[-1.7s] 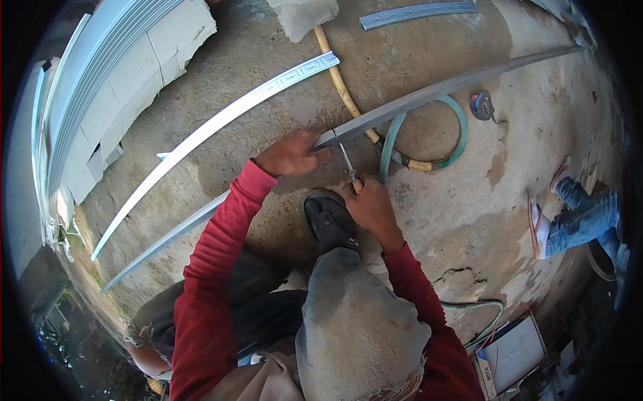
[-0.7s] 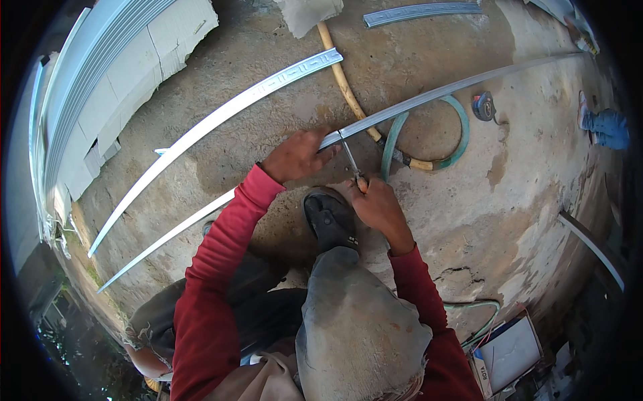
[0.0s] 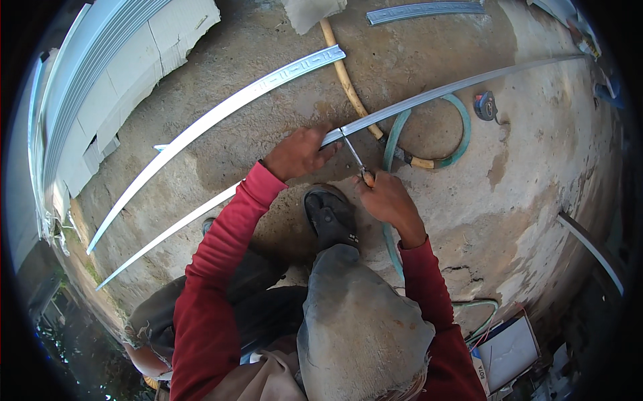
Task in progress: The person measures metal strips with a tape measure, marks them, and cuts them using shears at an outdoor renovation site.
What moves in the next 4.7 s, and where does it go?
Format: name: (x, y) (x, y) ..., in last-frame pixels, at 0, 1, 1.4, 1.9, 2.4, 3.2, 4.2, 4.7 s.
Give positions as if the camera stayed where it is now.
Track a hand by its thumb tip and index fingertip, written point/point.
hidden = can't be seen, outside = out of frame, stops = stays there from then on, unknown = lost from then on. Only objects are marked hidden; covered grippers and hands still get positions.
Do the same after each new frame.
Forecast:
orange-handled metal shears: (362, 167) (354, 167) (358, 172) (363, 182) (350, 166) (344, 153) (340, 147) (341, 144)
long embossed metal strip: (387, 112) (387, 117) (392, 120) (390, 114) (388, 114) (391, 109) (408, 94) (402, 96)
left hand: (337, 145)/(331, 128) (328, 148)/(323, 130) (341, 159)/(339, 135) (337, 158)/(328, 142) (331, 156)/(325, 137) (328, 150)/(327, 129) (319, 137)/(319, 126) (327, 139)/(325, 115)
right hand: (358, 177)/(370, 187) (347, 173)/(361, 178) (354, 176)/(363, 181) (356, 192)/(367, 195) (341, 173)/(354, 172) (340, 160)/(348, 154) (328, 146)/(339, 149) (327, 146)/(341, 146)

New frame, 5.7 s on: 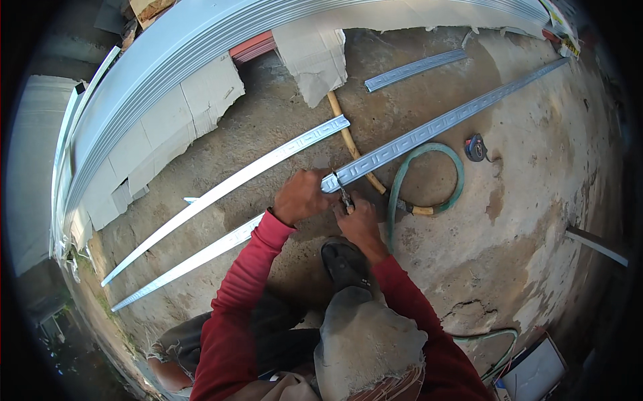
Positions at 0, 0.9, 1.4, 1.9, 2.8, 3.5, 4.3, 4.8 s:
orange-handled metal shears: (346, 197) (343, 193) (344, 198) (339, 195) (376, 246) (408, 228) (377, 235) (379, 236)
long embossed metal strip: (385, 153) (383, 150) (386, 155) (389, 148) (401, 185) (402, 183) (399, 180) (401, 185)
left hand: (335, 195)/(330, 176) (333, 190)/(323, 170) (334, 193)/(328, 179) (331, 194)/(328, 189) (356, 220)/(349, 204) (362, 218)/(346, 209) (355, 219)/(344, 199) (356, 220)/(350, 204)
right hand: (334, 199)/(346, 200) (334, 196)/(345, 195) (334, 199)/(341, 194) (331, 194)/(339, 189) (369, 252)/(371, 263) (395, 222)/(389, 226) (368, 242)/(379, 244) (373, 243)/(384, 246)

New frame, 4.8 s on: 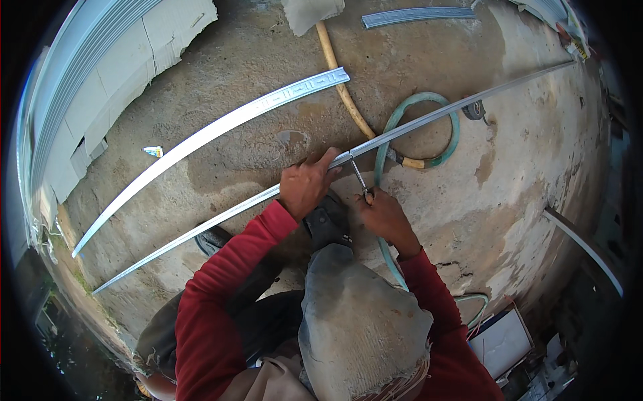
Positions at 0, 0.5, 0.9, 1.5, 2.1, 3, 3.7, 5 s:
left hand: (340, 168)/(334, 149) (331, 172)/(334, 157) (325, 172)/(336, 157) (329, 173)/(330, 155) (320, 169)/(328, 149) (344, 170)/(332, 160) (342, 170)/(327, 156) (337, 176)/(327, 161)
right hand: (358, 195)/(369, 198) (360, 191)/(371, 197) (353, 191)/(368, 196) (359, 193)/(365, 196) (349, 186)/(366, 192) (350, 198)/(365, 197) (357, 196)/(373, 199) (356, 208)/(369, 208)

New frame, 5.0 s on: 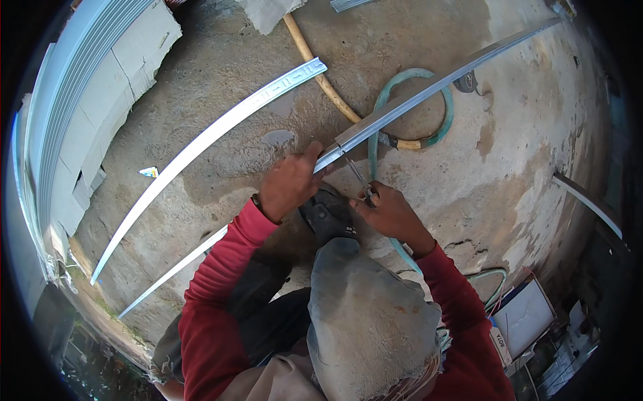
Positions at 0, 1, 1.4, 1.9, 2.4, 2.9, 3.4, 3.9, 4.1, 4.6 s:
orange-handled metal shears: (365, 186) (320, 136) (327, 149) (318, 147) (326, 148) (358, 107) (341, 137) (322, 136) (320, 133) (387, 108)
long embossed metal strip: (382, 118) (357, 88) (365, 103) (360, 100) (432, 43) stops
shorter embossed metal strip: hidden hidden hidden hidden (196, 221) (189, 228) (186, 216) (175, 226) (170, 226) (197, 205)
left hand: (329, 170)/(317, 156) (286, 144)/(272, 127) (301, 165)/(291, 146) (296, 154)/(279, 141) (297, 160)/(283, 141) (308, 138)/(297, 110) (298, 132)/(290, 105) (290, 134)/(291, 113) (289, 126)/(292, 105) (279, 141)/(270, 125)
right hand: (353, 200)/(368, 197) (307, 153)/(326, 147) (314, 160)/(329, 159) (307, 150)/(323, 154) (321, 167)/(324, 165) (336, 129)/(343, 113) (316, 150)/(321, 141) (322, 147)/(334, 133) (322, 146)/(337, 132) (390, 112)/(403, 119)

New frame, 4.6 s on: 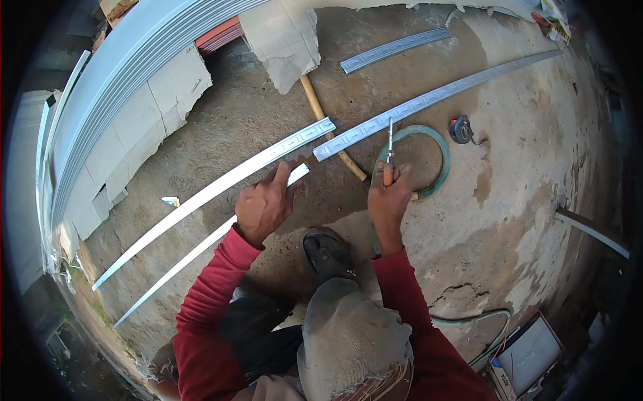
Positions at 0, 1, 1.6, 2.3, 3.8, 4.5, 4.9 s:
orange-handled metal shears: (389, 162) (347, 182) (314, 200) (384, 208) (389, 215) stops
long embossed metal strip: (437, 95) (437, 95) (437, 95) (437, 95) (446, 91) (417, 115) (507, 12)
shorter embossed metal strip: (216, 237) (312, 182) (312, 182) (219, 249) (218, 191) (185, 214) (185, 214)
left hand: (291, 190)/(284, 175) (316, 208)/(312, 178) (290, 243)/(297, 196) (214, 272)/(194, 251) (209, 196)/(202, 182) (232, 231)/(221, 215) (264, 206)/(244, 172)
right hand: (388, 167)/(400, 173) (336, 196)/(330, 193) (300, 221)/(304, 217) (363, 213)/(375, 200) (393, 118)/(386, 109) (365, 152)/(392, 147) (516, 24)/(537, 24)

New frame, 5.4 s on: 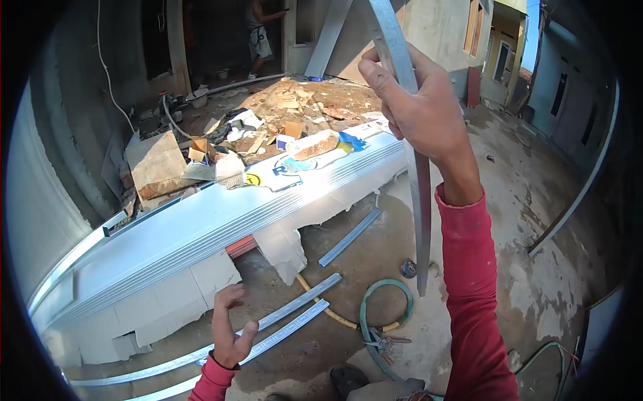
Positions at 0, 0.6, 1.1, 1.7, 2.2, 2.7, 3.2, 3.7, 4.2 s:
long embossed metal strip: (409, 90) (350, 310) (364, 325) (329, 359) (261, 381) stops
blue and black tape measure: (408, 269) (408, 269) (408, 269) (405, 260) (293, 358) (304, 357) (345, 345) (346, 341) (399, 300)
left hand: (259, 321)/(240, 288) (136, 361)/(131, 351) (283, 383)/(268, 379) (284, 385)/(275, 376) (283, 359)/(283, 354) (215, 383)/(214, 384) (131, 396)/(133, 398) (134, 396)/(136, 398) (132, 400)/outside
right hand: (362, 67)/(372, 65) (389, 288)/(384, 277) (442, 254)/(453, 246) (404, 268)/(407, 254) (293, 359)/(285, 338) (323, 357)/(308, 343) (367, 335)/(362, 333) (361, 337)/(358, 334) (402, 301)/(405, 296)

